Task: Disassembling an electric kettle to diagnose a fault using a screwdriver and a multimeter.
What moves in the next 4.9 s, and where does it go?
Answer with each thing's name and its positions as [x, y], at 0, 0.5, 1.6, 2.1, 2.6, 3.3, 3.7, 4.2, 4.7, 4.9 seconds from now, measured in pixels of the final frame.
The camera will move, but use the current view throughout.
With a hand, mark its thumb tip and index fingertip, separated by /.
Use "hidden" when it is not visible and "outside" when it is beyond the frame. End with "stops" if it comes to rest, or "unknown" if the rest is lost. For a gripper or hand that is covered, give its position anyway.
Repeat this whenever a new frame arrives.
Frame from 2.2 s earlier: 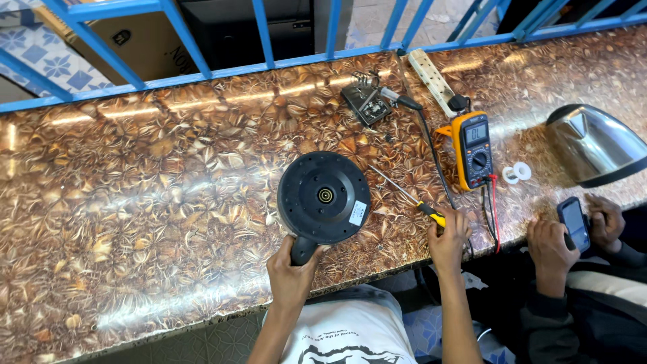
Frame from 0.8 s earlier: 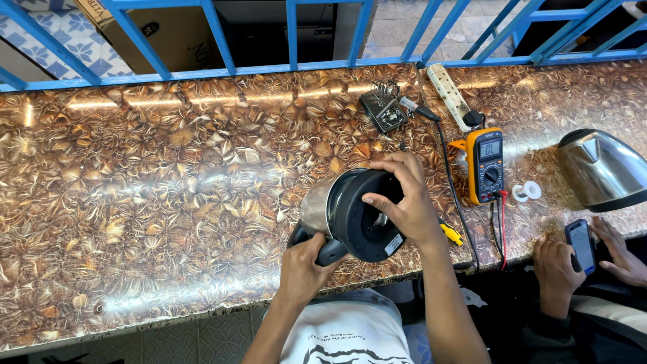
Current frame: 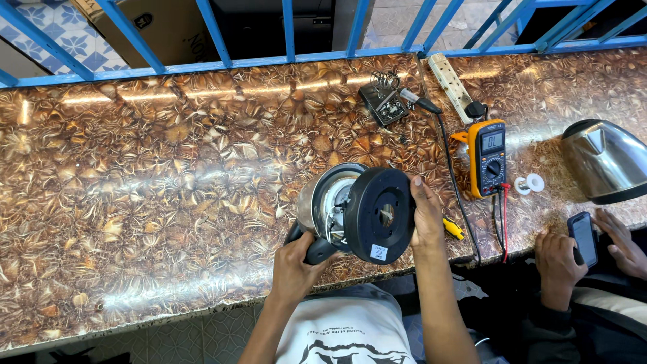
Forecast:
steel electric kettle with black handle: [326, 207] [335, 200] [322, 208] [310, 203] [301, 198] [294, 191] [290, 188] stops
round black kettle base cover: [382, 215] [378, 236] [356, 282] [351, 271] [355, 266] [341, 255] [343, 244] [337, 245] [329, 255] [329, 255]
left hand: [340, 256]/[320, 248] [329, 253]/[309, 253] [301, 260]/[299, 259] [305, 248]/[296, 254] [305, 243]/[298, 249] [298, 234]/[291, 242] [291, 232]/[282, 240] [293, 230]/[280, 239] [293, 228]/[283, 235] [294, 228]/[284, 236]
right hand: [416, 179]/[404, 177] [436, 219]/[417, 201] [393, 295]/[395, 295] [380, 262]/[372, 272] [346, 256]/[350, 248] [328, 249]/[326, 245] [336, 245]/[335, 242] [319, 242]/[314, 241] [308, 234]/[310, 243] [310, 233]/[312, 242]

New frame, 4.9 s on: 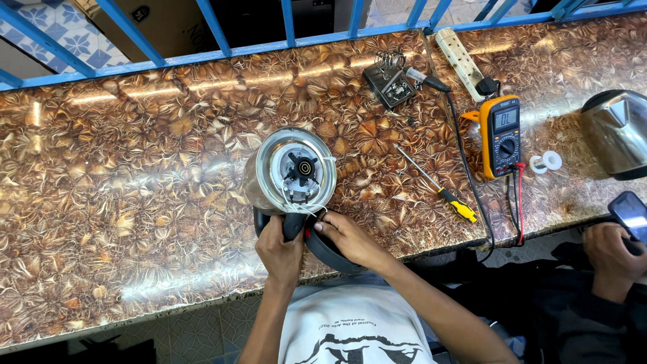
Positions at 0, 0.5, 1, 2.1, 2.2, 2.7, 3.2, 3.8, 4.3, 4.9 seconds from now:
steel electric kettle with black handle: [290, 175] [277, 170] [264, 174] [289, 183] [309, 185] [332, 179] [335, 180] [354, 185] [347, 185] [351, 191]
round black kettle base cover: [336, 244] [349, 231] [354, 205] [339, 207] [345, 214] [350, 222] [349, 223] [305, 197] stops
left hand: [299, 218]/[289, 226] [290, 215]/[278, 223] [283, 216]/[269, 232] [301, 229]/[286, 228] [319, 233]/[304, 238] [337, 225]/[325, 220] [343, 242]/[319, 242] [337, 243]/[325, 231] [321, 233]/[304, 217] [333, 242]/[312, 230]
right hand: [316, 223]/[318, 232] [322, 221]/[325, 228] [330, 213]/[335, 208] [354, 203]/[349, 197] [365, 200]/[359, 193] [368, 204]/[366, 189] [372, 202]/[367, 188] [365, 216]/[366, 190] [365, 216]/[364, 194] [386, 220]/[388, 198]

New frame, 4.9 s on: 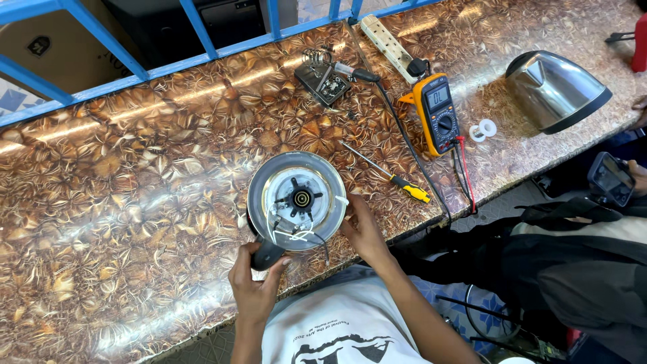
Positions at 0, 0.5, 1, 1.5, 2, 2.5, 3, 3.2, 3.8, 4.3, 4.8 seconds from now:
steel electric kettle with black handle: [296, 203] [266, 192] [268, 193] [267, 196] [267, 198] [265, 198] [259, 201] [259, 201] [245, 220] [264, 219] [273, 183]
round black kettle base cover: [253, 221] [267, 230] stops
orange digital multimeter: [436, 114] [436, 114] [436, 114] [435, 117] [437, 113] [438, 113] [470, 124] [481, 147] [415, 206] [399, 202] [369, 215]
left hand: [288, 259]/[265, 251] [300, 254]/[288, 251] [304, 258]/[289, 259] [303, 263]/[285, 262] [304, 265]/[280, 265] [291, 270]/[278, 263] [253, 300]/[256, 284] [298, 285]/[294, 290] [260, 270]/[251, 270] [285, 264]/[273, 268] [305, 237]/[303, 231]
right hand: [342, 221]/[339, 199] [323, 228]/[322, 201] [317, 233]/[316, 212] [422, 140]/[459, 125] [425, 141]/[461, 116] [424, 145]/[459, 116] [454, 155]/[492, 130] [466, 188]/[507, 151] [419, 257]/[447, 200] [407, 255]/[425, 198] [376, 264]/[393, 208]

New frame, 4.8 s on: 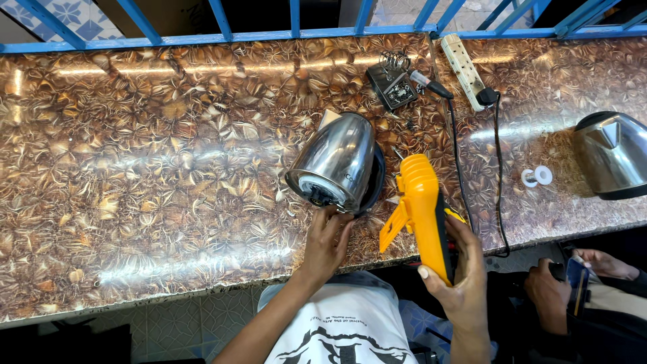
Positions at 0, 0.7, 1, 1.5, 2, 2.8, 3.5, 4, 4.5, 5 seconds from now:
orange digital multimeter: [425, 220] [381, 231] [330, 234] [251, 232] [223, 199] [231, 187] stops
red-tipped multimeter probe with red lead: hidden hidden hidden hidden hidden hidden hidden hidden [571, 252] [364, 288]
left hand: [352, 224]/[351, 217] [343, 236]/[341, 232] [300, 284]/[310, 295] [253, 240]/[243, 222] [203, 193]/[212, 190] [305, 254]/[308, 244] [298, 243]/[289, 260] [290, 242]/[280, 259] [314, 247]/[312, 240] [356, 280]/[349, 286]
right hand: [426, 267]/[454, 219] [391, 277]/[409, 223] [342, 283]/[359, 225] [269, 268]/[275, 224] [306, 277]/[301, 272] [332, 273]/[333, 286] [601, 274]/[610, 262] [642, 305]/[613, 270] outside/[638, 306] [363, 306]/[339, 279]

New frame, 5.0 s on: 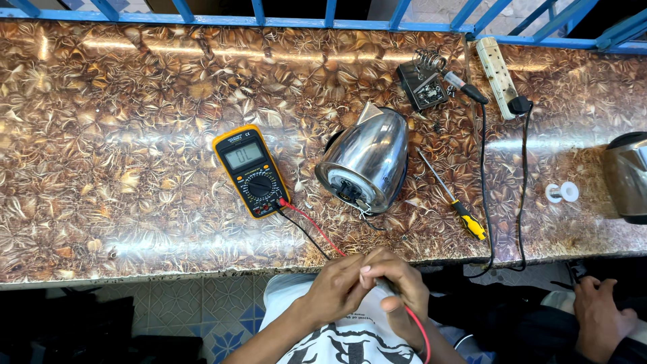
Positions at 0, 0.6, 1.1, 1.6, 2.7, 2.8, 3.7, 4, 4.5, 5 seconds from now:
steel electric kettle with black handle: [365, 160] [365, 160] [365, 160] [365, 160] [365, 161] [362, 165] [387, 142] [378, 136] [379, 152] [362, 179]
red-tipped multimeter probe with red lead: [389, 286] [301, 266] [309, 272] [309, 271] [306, 195] [303, 198] [323, 201] [333, 216] [318, 251] [292, 242]
black-tipped multimeter probe with black lead: hidden [403, 263] [389, 282] [388, 281] [388, 221] [390, 234] [433, 218] [417, 207] [412, 223] [398, 258]
left hand: [373, 277]/[365, 282] [326, 261]/[323, 259] [321, 261]/[338, 268] [319, 259]/[335, 267] [310, 183]/[309, 165] [308, 190]/[306, 171] [332, 193]/[330, 178] [345, 209]/[347, 201] [329, 244]/[337, 235] [306, 240]/[305, 204]
right hand: [389, 305]/[363, 274] [384, 280]/[402, 261] [377, 276]/[374, 270] [376, 273]/[371, 267] [371, 216]/[375, 205] [370, 224]/[375, 212] [414, 201]/[413, 186] [397, 191]/[396, 181] [390, 212]/[391, 202] [369, 248]/[377, 235]

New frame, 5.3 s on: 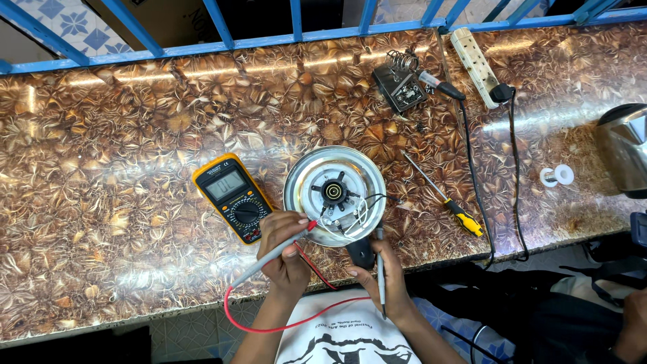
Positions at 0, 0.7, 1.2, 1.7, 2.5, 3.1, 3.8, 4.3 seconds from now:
steel electric kettle with black handle: [335, 198] [329, 193] [329, 193] [322, 192] [327, 203] [330, 197] [334, 199] [334, 202]
red-tipped multimeter probe with red lead: [273, 254] [267, 238] [267, 231] [257, 212] [272, 260] [275, 234] stops
black-tipped multimeter probe with black lead: [381, 273] [408, 250] [421, 277] [386, 262] [400, 250] [386, 263] [403, 255] [456, 269]
left hand: [287, 250]/[306, 227] [282, 234]/[298, 220] [282, 229]/[297, 218] [268, 211]/[288, 215] [291, 257]/[308, 250] [290, 231]/[307, 236] [289, 232]/[305, 224] [292, 235]/[302, 224]
right hand: [349, 268]/[359, 254] [410, 261]/[411, 221] [402, 256]/[412, 247] [364, 251]/[356, 246] [376, 241]/[368, 236] [365, 258]/[350, 253] [380, 243]/[375, 237] [457, 265]/[427, 239]

